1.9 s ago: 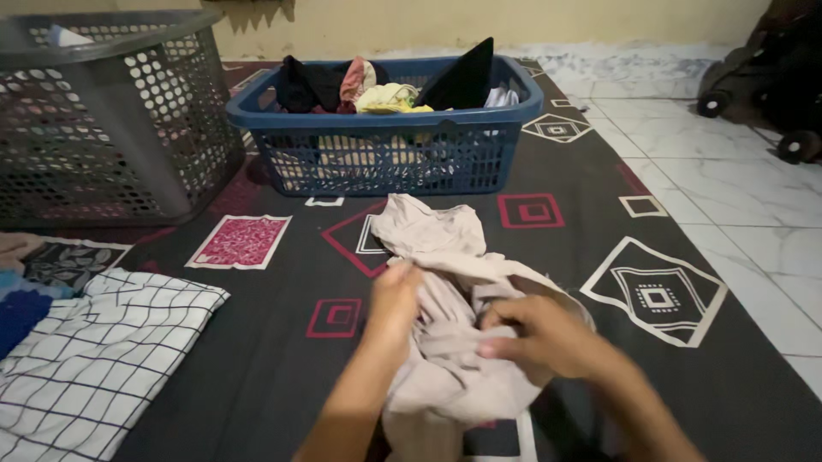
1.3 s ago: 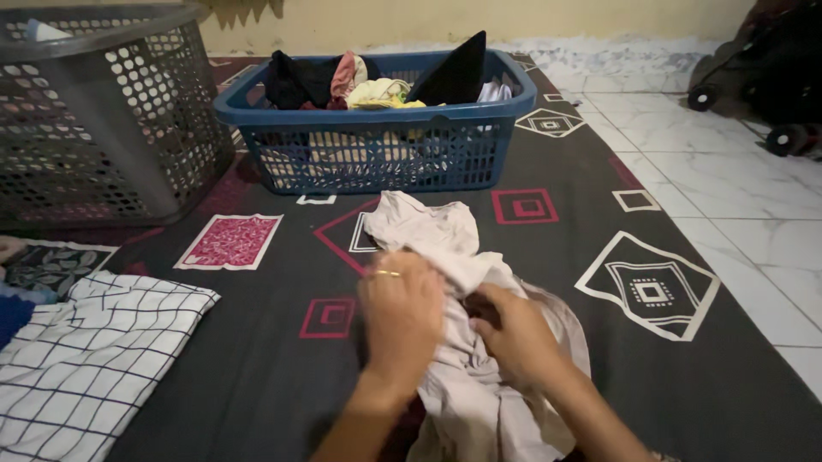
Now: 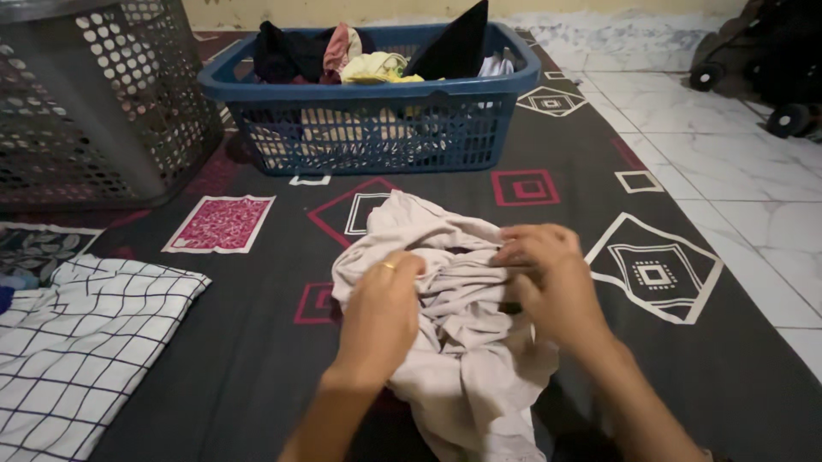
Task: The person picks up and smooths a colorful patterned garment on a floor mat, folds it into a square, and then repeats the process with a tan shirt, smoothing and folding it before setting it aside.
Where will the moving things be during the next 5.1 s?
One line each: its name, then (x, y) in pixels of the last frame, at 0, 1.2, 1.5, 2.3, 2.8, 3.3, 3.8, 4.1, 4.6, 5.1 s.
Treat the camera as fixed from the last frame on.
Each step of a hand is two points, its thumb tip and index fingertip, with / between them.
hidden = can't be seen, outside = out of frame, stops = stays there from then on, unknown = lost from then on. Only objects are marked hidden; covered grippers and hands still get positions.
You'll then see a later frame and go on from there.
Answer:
tan shirt: (456, 314) (444, 320) (454, 324) (455, 336) (450, 338) (446, 322) (442, 303) (437, 308) (438, 292) (429, 300)
left hand: (412, 290)/(421, 268) (425, 280)/(428, 270) (446, 320)/(432, 288) (378, 296)/(357, 295) (444, 342)/(431, 290) (410, 277)/(407, 267) (353, 263)/(340, 255) (415, 301)/(394, 262) (286, 260)/(287, 263) (412, 297)/(419, 279)
right hand: (520, 284)/(502, 262) (475, 285)/(470, 264) (475, 286)/(481, 278) (533, 282)/(531, 253) (464, 312)/(475, 313) (493, 290)/(501, 281) (548, 239)/(551, 221) (456, 308)/(457, 293) (561, 256)/(575, 259) (469, 361)/(444, 351)

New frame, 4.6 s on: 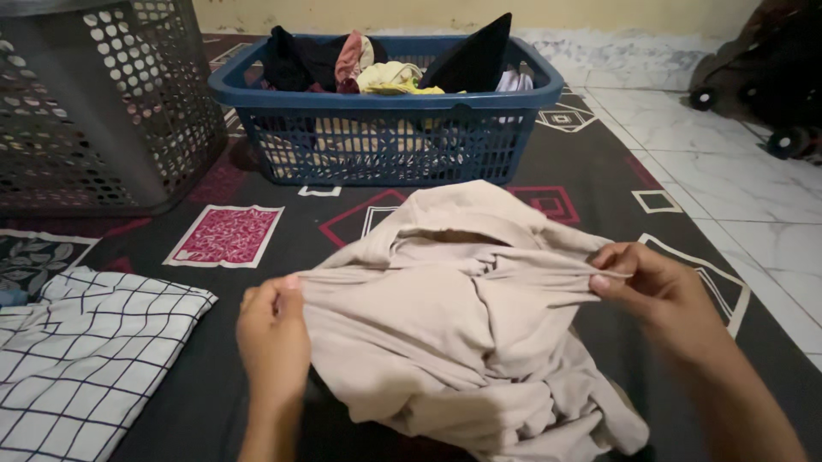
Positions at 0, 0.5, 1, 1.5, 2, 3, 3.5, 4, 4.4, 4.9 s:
tan shirt: (462, 321) (455, 331) (458, 337) (464, 342) (474, 334) (482, 339) (485, 344) (483, 350) (502, 340) (494, 338)
left hand: (296, 283)/(296, 286) (438, 328)/(443, 307) (389, 312)/(384, 290) (401, 307)/(428, 303) (407, 328)/(428, 326) (487, 363)/(485, 337) (460, 333)/(485, 318) (496, 379)/(507, 364) (399, 315)/(413, 286) (470, 307)/(468, 257)
right hand: (593, 284)/(608, 289) (499, 399)/(471, 387) (530, 346)/(509, 308) (499, 346)/(482, 327) (509, 313)/(495, 314) (503, 322)/(493, 314) (497, 319)/(488, 342) (513, 372)/(488, 328) (682, 277)/(669, 228) (514, 328)/(513, 298)

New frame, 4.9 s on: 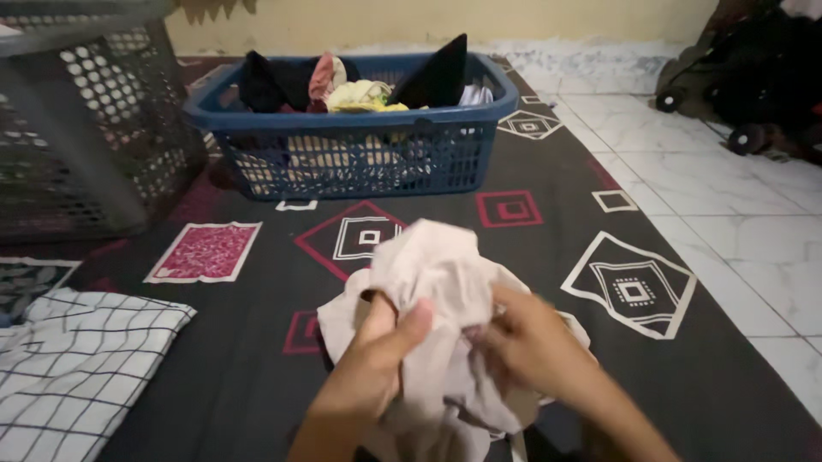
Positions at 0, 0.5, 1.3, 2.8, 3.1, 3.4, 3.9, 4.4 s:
tan shirt: (450, 334) (557, 203) (534, 211) (426, 211) (424, 221) (439, 215) (445, 230) (446, 239)
left hand: (419, 306)/(424, 262) (370, 290)/(325, 234) (501, 83)/(453, 106) (394, 63)/(418, 64) (404, 82)/(431, 79) (389, 81)/(428, 77) (403, 93)/(429, 103) (386, 114)/(411, 115)
right hand: (470, 324)/(472, 298) outside (568, 5)/outside (422, 125)/(404, 155) (444, 81)/(406, 99) (460, 88)/(436, 80) (458, 100)/(445, 122) (442, 146)/(442, 129)

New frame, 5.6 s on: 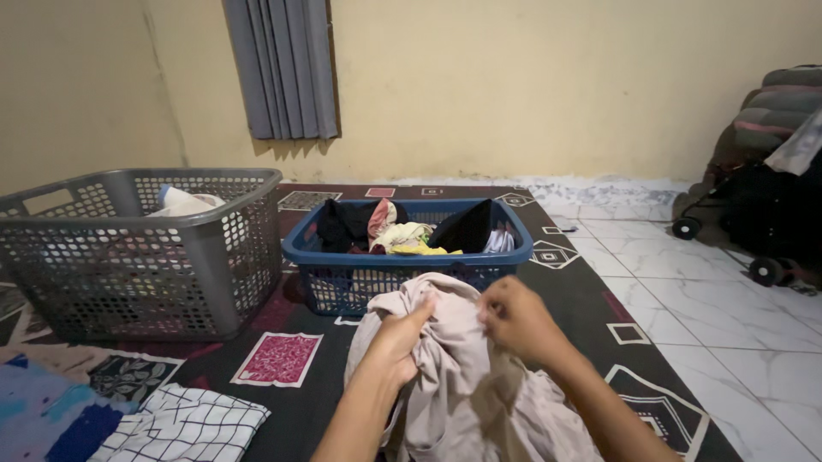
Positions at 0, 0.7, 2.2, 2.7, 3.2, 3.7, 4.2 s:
tan shirt: (462, 375) (471, 423) (463, 434) (466, 436) stops
left hand: (432, 296)/(443, 297) (453, 403)/(445, 373) (458, 439)/(466, 412) (444, 432)/(473, 426) outside/(452, 424) (396, 410)/(433, 415) (412, 411)/(440, 418)
right hand: (485, 317)/(483, 311) (489, 392)/(487, 390) (492, 409)/(480, 399) (493, 419)/(494, 404) (495, 427)/(482, 421) (591, 386)/(599, 400) (553, 389)/(519, 390)

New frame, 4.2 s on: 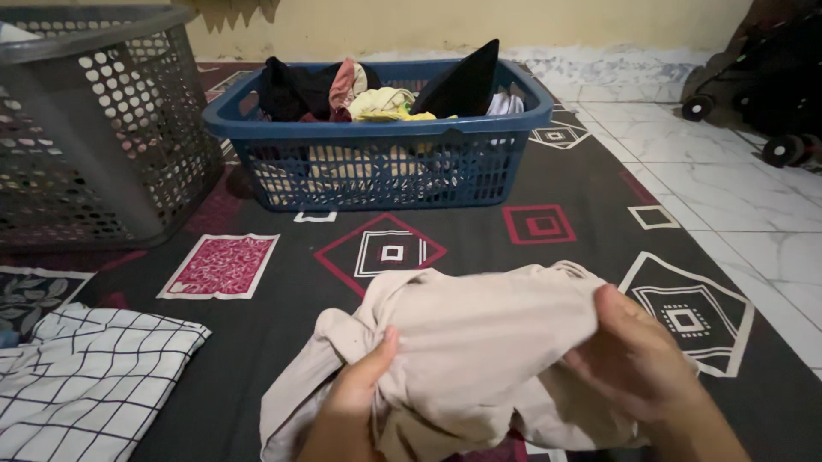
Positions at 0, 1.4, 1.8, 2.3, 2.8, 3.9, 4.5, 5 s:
tan shirt: (469, 363) (543, 301) (557, 261) (554, 265) (600, 144) (470, 176) (433, 300) (400, 301)
left hand: (393, 328)/(431, 333) (314, 332)/(298, 309) (335, 216)/(309, 166) (313, 202)/(365, 125) outside (161, 130)/(176, 124) (447, 298)/(440, 302) (499, 292)/(480, 273)
right hand: (601, 291)/(546, 293) (742, 108)/(713, 94) (748, 132)/(729, 115) (695, 150)/(702, 135) outside (804, 151)/(749, 136) (555, 311)/(562, 310) (468, 396)/(443, 376)

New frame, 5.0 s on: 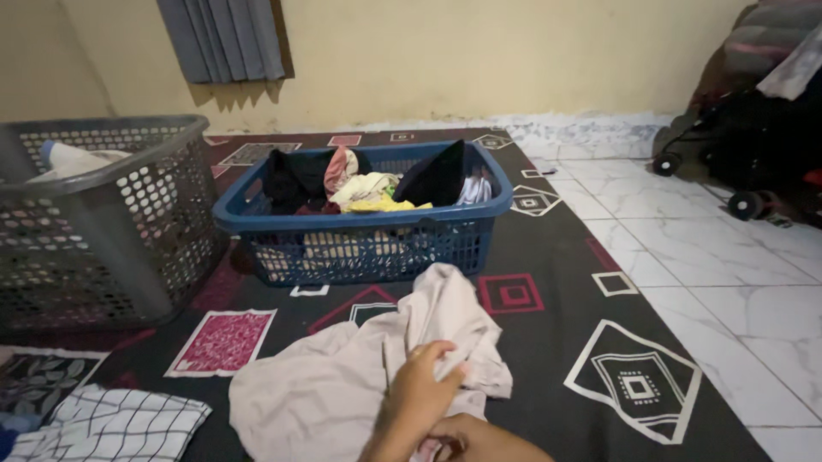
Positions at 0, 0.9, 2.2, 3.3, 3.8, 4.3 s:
tan shirt: (379, 379) (391, 382) (380, 405) (361, 395) (409, 389) (442, 275)
left hand: (463, 371)/(448, 352) (487, 396)/(471, 375) (301, 292)/(284, 295) (229, 357)/(244, 343) (237, 289)/(252, 285) (77, 105)/(116, 89)
right hand: outside/(419, 449) (491, 403)/(490, 381) (481, 352)/(488, 340) (523, 321)/(520, 311) (599, 258)/(599, 239) (779, 85)/(788, 44)

